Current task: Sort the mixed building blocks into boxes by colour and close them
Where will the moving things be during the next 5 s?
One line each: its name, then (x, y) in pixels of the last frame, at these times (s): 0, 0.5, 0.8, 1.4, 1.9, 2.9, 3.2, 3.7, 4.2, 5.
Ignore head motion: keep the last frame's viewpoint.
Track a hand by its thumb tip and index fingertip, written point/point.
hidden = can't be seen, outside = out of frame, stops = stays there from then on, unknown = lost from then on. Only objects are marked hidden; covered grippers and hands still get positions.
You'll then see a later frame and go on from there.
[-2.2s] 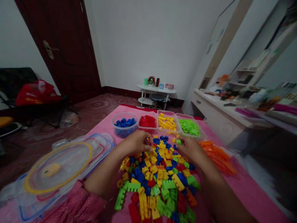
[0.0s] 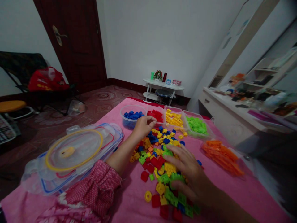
pile of mixed building blocks: (162, 166) (160, 157) (161, 158) (168, 160) stops
red block: hidden hidden hidden (160, 159) (163, 152) hidden hidden hidden hidden hidden
handful of green blocks: hidden hidden hidden hidden hidden hidden hidden (184, 133) (186, 147) (173, 134)
left hand: (155, 123)/(157, 123) (157, 126)/(159, 127) (158, 129)/(160, 130) (157, 141)/(159, 139) (160, 138)/(159, 136) (166, 110)/(164, 108) (166, 133)/(172, 133) (169, 132)/(168, 134) (176, 140)/(172, 142) (171, 131)/(174, 130)
right hand: (170, 180)/(164, 158) (165, 164)/(160, 158) (162, 143)/(161, 143) (168, 153)/(162, 154) (160, 156)/(158, 150) (196, 130)/(194, 126) (183, 143)/(174, 132) (188, 139)/(183, 130) (184, 148)/(180, 143) (179, 138)/(178, 134)

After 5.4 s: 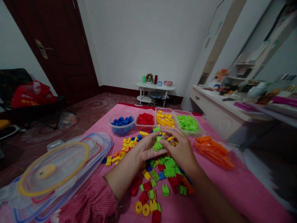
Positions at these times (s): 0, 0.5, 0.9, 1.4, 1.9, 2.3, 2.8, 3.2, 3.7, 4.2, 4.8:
handful of green blocks: (158, 144) (164, 141) (185, 122) hidden hidden hidden hidden hidden hidden hidden hidden
small green block: hidden hidden (156, 129) (156, 129) (154, 131) (152, 134) (153, 139) (152, 136) (152, 132) hidden hidden
bunch of green bricks: hidden hidden hidden hidden hidden (170, 164) (170, 164) (164, 164) (165, 149) (159, 145) hidden
left hand: (162, 132)/(167, 134) (169, 133)/(175, 133) (152, 119)/(159, 119) (150, 126)/(154, 125) (151, 131)/(155, 127) (151, 139)/(157, 127) (154, 141)/(157, 137) (150, 140)/(155, 136) (155, 135)/(155, 134) (160, 133)/(158, 131) (139, 119)/(141, 122)
right hand: (163, 140)/(162, 132) (167, 137)/(164, 134) (191, 117)/(186, 116) (161, 128)/(158, 127) (160, 131)/(155, 129) (157, 136)/(154, 134) (176, 166)/(172, 159) (164, 171)/(157, 155) (162, 153)/(161, 150) (156, 148)/(155, 142) (167, 126)/(165, 122)

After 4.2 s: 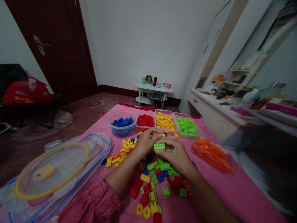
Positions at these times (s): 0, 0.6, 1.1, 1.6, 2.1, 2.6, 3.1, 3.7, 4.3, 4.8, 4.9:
pile of mixed building blocks: (158, 166) (158, 166) (158, 161) (161, 160) (160, 162) (157, 165) (157, 165) (157, 165) (159, 166) (157, 173) (156, 173)
few green blocks: hidden hidden hidden hidden hidden (164, 156) (172, 161) (192, 125) hidden hidden hidden
left hand: (161, 135)/(159, 133) (141, 121)/(142, 123) (142, 122)/(143, 124) (141, 122)/(143, 123) (142, 122)/(143, 124) (146, 130)/(147, 132) (152, 137)/(153, 137) (153, 137)/(154, 138) (154, 140)/(155, 138) (152, 152)/(156, 150) (151, 153)/(155, 151)
right hand: (157, 150)/(156, 144) (167, 128)/(166, 124) (133, 170)/(131, 165) (141, 164)/(135, 164) (125, 180)/(125, 173) (164, 159)/(160, 156) (170, 167)/(167, 164) (187, 125)/(188, 119) (182, 154)/(181, 146) (164, 159)/(161, 152) (165, 161)/(162, 151)

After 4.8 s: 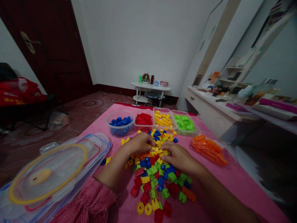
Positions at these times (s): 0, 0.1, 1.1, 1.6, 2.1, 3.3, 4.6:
bunch of yellow blocks: (163, 153) (165, 151) (159, 148) (159, 143) (161, 127) hidden hidden
bunch of yellow blocks: hidden hidden hidden hidden hidden (161, 149) (164, 144)
left hand: (151, 150)/(155, 147) (151, 151)/(154, 149) (153, 130)/(150, 137) (157, 129)/(159, 130) (156, 128)/(156, 128) (142, 148)/(144, 145) (155, 157)/(154, 151)
right hand: (163, 157)/(160, 150) (164, 158)/(161, 148) (156, 151)/(154, 149) (153, 145)/(150, 137) (159, 130)/(161, 126) (158, 154)/(156, 145) (164, 146)/(159, 142)

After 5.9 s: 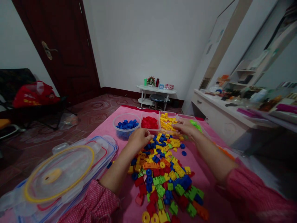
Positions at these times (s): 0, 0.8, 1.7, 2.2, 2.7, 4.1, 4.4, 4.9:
left hand: (154, 136)/(150, 139) (153, 150)/(156, 144) (150, 150)/(155, 149) (149, 145)/(154, 143) (165, 141)/(163, 142) (157, 153)/(158, 148) (157, 150)/(158, 147) (155, 147)/(157, 146)
right hand: (172, 125)/(173, 124) (168, 152)/(160, 142) (163, 158)/(159, 155) (165, 161)/(155, 152) (164, 147)/(163, 140) (174, 144)/(173, 145) (167, 183)/(160, 164) (165, 157)/(164, 152)

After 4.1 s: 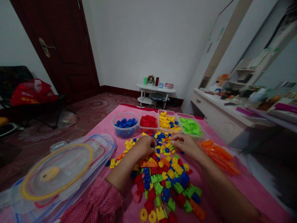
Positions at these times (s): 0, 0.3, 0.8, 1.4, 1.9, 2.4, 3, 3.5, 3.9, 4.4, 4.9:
pile of mixed building blocks: (160, 173) (160, 173) (158, 173) (153, 162) (157, 159) (156, 165) (158, 161) (160, 162) (160, 165) (161, 165) (158, 165)
left hand: (155, 152)/(156, 147) (155, 149)/(156, 145) (153, 145)/(155, 145) (141, 124)/(141, 127) (140, 122)/(139, 125) (141, 137)/(143, 136) outside/(210, 206) (172, 164)/(180, 154) (156, 151)/(162, 141) (151, 149)/(156, 137) (142, 152)/(148, 146)
right hand: (172, 142)/(171, 143) (164, 181)/(158, 162) (163, 155)/(162, 150) (138, 170)/(137, 161) (121, 169)/(119, 166) (158, 156)/(157, 160) (188, 138)/(186, 138) (181, 143)/(180, 145) (183, 148)/(179, 142) (179, 142)/(177, 140) (168, 156)/(167, 154)

